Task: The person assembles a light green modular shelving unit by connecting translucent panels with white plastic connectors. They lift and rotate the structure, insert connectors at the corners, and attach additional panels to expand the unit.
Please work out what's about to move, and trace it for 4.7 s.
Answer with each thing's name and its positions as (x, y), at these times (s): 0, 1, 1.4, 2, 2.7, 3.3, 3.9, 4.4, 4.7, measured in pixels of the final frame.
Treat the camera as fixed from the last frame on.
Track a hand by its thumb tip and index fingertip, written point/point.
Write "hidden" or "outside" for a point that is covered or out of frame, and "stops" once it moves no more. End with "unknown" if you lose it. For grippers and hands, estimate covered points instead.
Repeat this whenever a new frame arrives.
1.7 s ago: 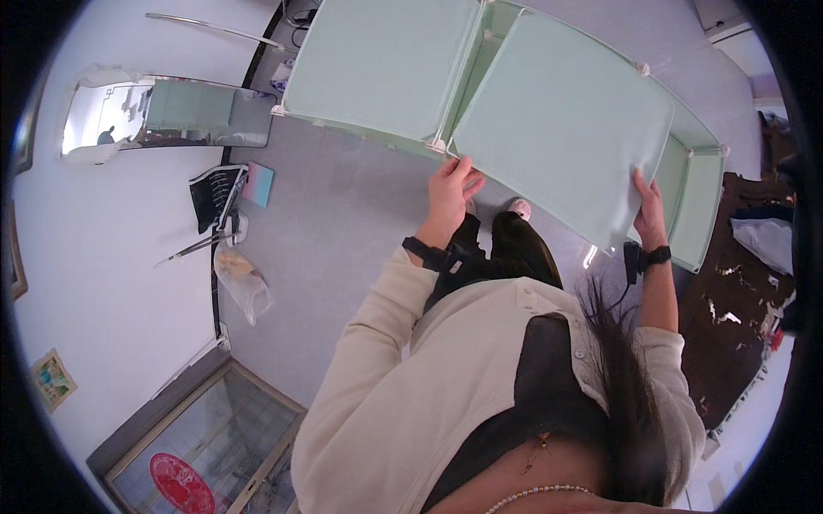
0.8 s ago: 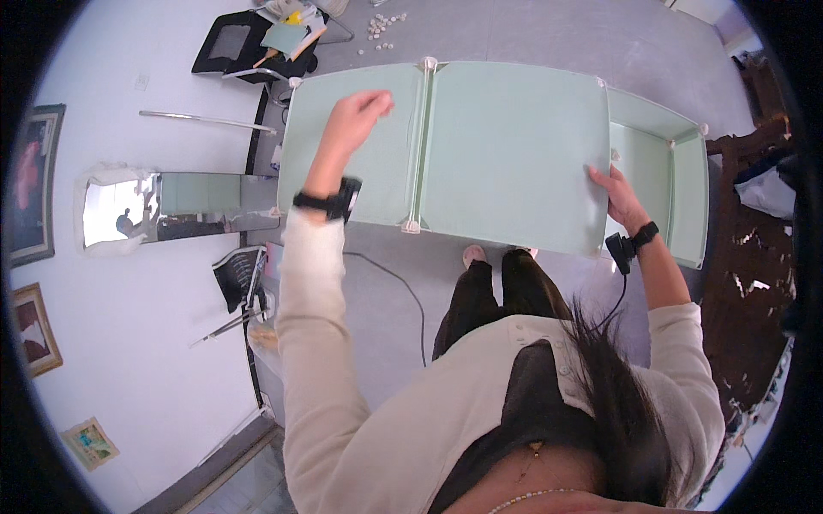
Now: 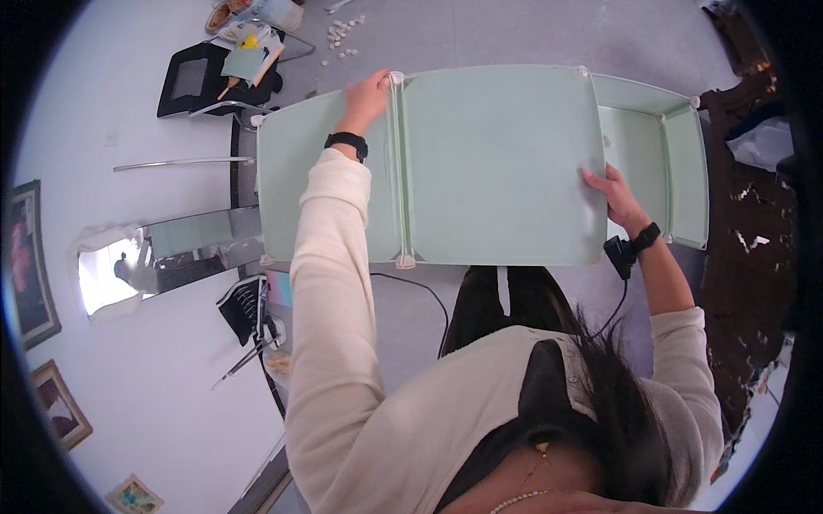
light green square panel: (502, 164) (499, 166) (494, 167) (496, 185) (508, 177) (512, 182) (509, 181) (525, 139) (524, 164)
left hand: (386, 80)/(387, 72) (384, 81)/(383, 68) (359, 230)/(358, 208) (394, 235)/(386, 203) (427, 259)/(422, 240) (564, 251)/(567, 247) (563, 246)/(566, 244) (576, 165)/(563, 159) (556, 70)/(551, 66)
right hand: (585, 169)/(578, 164) (586, 157)/(580, 161) (595, 188)/(590, 188) (600, 198)/(597, 200) (606, 212)/(597, 204) (590, 265)/(592, 249) (584, 265)/(588, 243) (634, 149)/(630, 144) (585, 81)/(582, 70)

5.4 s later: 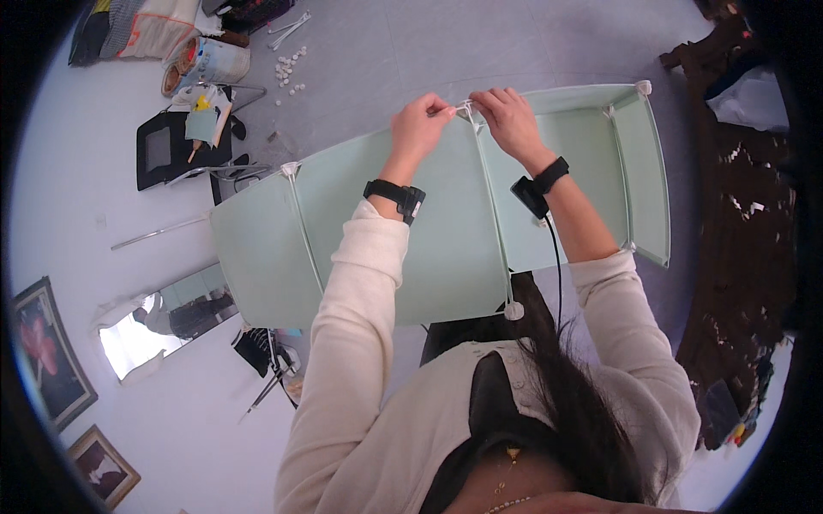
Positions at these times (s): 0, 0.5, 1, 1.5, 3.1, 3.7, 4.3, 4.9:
light green square panel: (418, 225) (423, 228) (427, 236) (419, 240) (410, 241) (418, 239) (418, 237) (420, 246)
left hand: (451, 110)/(444, 113) (446, 103)/(437, 99) (448, 99)/(449, 94) (450, 109)/(448, 93) (469, 103)/(469, 90) (476, 98)/(471, 93) (469, 96)/(471, 89) (480, 125)/(469, 93)
right hand: (478, 107)/(474, 99) (508, 246)/(508, 241) (508, 314)/(513, 271) (514, 313)/(514, 272) (508, 291)/(512, 289) (501, 305)/(504, 267) (501, 280)/(504, 264) (497, 281)/(501, 259)

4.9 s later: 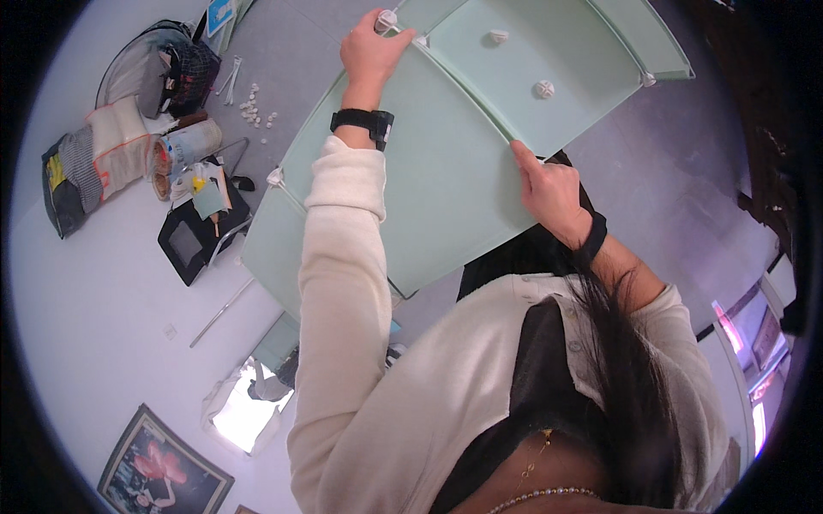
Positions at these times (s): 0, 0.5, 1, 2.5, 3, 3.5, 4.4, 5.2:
light green square panel: (424, 173) (422, 173) (405, 177) (411, 170) (389, 193) (413, 205) (415, 197) (401, 178)
left hand: (410, 31)/(381, 14) (405, 31)/(383, 15) (389, 44)/(379, 23) (378, 43)/(379, 25) (418, 167)/(424, 167) (521, 219)/(520, 206) (431, 253)/(433, 229) (457, 262)/(463, 251)
right hand: (526, 169)/(515, 143) (517, 166)/(511, 149) (470, 112)/(484, 118) (445, 81)/(451, 82) (524, 152)/(530, 154) (534, 219)/(547, 207) (522, 157)/(506, 137) (510, 96)/(500, 85)

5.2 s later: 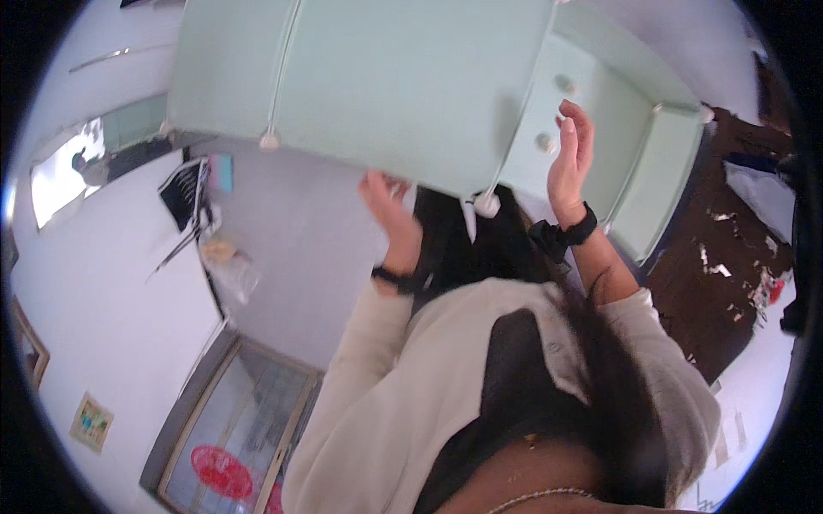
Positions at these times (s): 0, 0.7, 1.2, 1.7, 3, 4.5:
white round plastic connector: (566, 85) (566, 85) (566, 85) (566, 85) hidden (626, 234)
left hand: (372, 174)/(383, 170) (513, 185)/(503, 171) (510, 201)/(511, 189) (366, 186)/(353, 171) (278, 122)/(270, 125) (560, 217)/(562, 215)
right hand: (568, 119)/(564, 106) outside outside outside (502, 178)/(488, 157) (611, 238)/(628, 220)

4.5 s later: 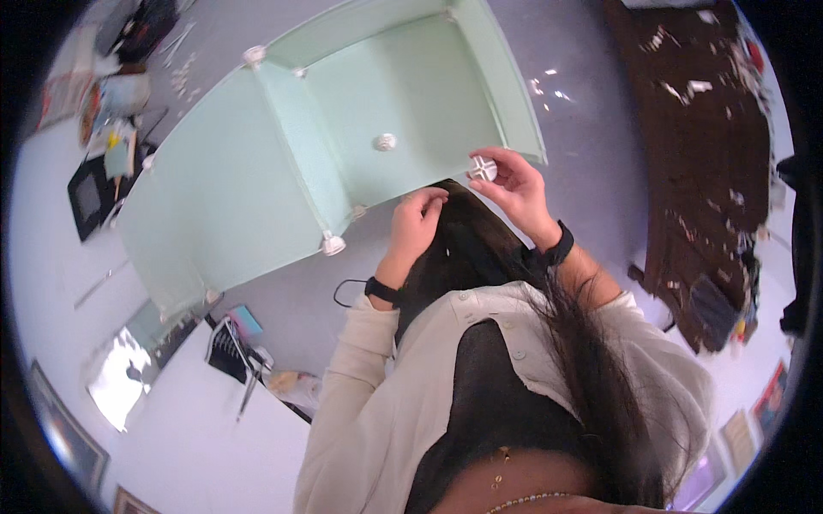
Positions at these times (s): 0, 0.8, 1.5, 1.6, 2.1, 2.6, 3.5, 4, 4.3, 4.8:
white round plastic connector: (482, 168) (553, 169) (547, 158) (548, 158) hidden hidden (549, 160) (549, 156) (547, 157) (541, 153)
left hand: (437, 200)/(441, 195) (527, 170)/(528, 156) (537, 130)/(540, 128) (536, 127)/(538, 129) (548, 87)/(540, 90) (547, 96)/(540, 98) (538, 119)/(519, 126) (532, 118)/(517, 130) (521, 126)/(511, 140) (531, 168)/(507, 157)
right hand: (476, 184)/(481, 151) (549, 175)/(555, 164) (535, 166)/(549, 160) (537, 166)/(549, 161) (545, 123)/(538, 125) (543, 124)/(535, 131) (533, 170)/(548, 159) (531, 167)/(542, 158) (534, 182)/(535, 157) outside

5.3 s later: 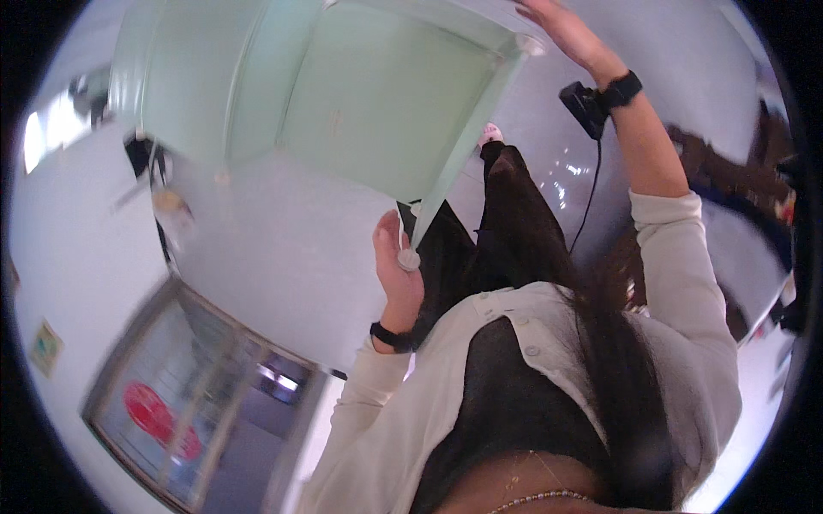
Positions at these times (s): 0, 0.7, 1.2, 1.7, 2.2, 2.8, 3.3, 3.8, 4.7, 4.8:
light green square panel: hidden hidden hidden (243, 114) (223, 135) (184, 231) (295, 177) (367, 126) (372, 99) (373, 98)
left hand: (377, 234)/(385, 215) (370, 230)/(382, 206) (383, 218)/(396, 195) (268, 135)/(276, 130) (243, 164)/(247, 155) (235, 287)/(231, 275) (225, 219)/(237, 211) (276, 172)/(293, 173) outside outside
right hand: outside outside/(487, 1) outside (466, 201)/(474, 184) (332, 252)/(333, 243) (228, 266)/(229, 240) (405, 265)/(443, 243) (488, 199)/(506, 180) (481, 164)/(494, 146) (479, 166)/(494, 147)

